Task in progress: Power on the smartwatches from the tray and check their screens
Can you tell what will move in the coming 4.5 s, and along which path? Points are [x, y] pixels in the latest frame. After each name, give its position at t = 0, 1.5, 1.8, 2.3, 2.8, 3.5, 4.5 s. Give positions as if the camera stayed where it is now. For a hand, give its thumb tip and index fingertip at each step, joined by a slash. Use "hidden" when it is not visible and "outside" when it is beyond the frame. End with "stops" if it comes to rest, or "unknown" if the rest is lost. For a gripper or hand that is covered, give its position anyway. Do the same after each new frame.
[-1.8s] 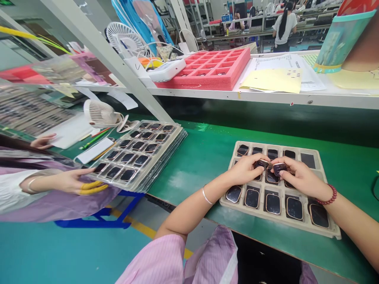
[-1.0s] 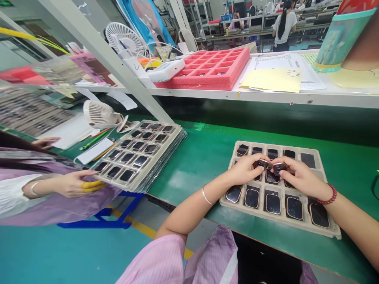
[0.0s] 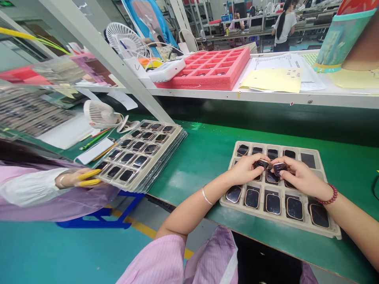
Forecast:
black smartwatch with rose-gold rim: [262, 164] [261, 164] [261, 154] [263, 157] [265, 163] stops
black smartwatch with rose-gold rim: [280, 168] [281, 168] [282, 160] [283, 161] [281, 164] [280, 165] [278, 166]
left hand: [262, 169]/[270, 162] [262, 168]/[270, 161] [262, 159]/[265, 143] [264, 160]/[268, 145] [268, 167]/[269, 153] [269, 169]/[271, 157] [269, 170]/[271, 159]
right hand: [281, 172]/[270, 164] [280, 172]/[271, 165] [285, 162]/[277, 148] [286, 162]/[278, 151] [283, 168]/[276, 156] [281, 170]/[275, 158] [280, 171]/[274, 160]

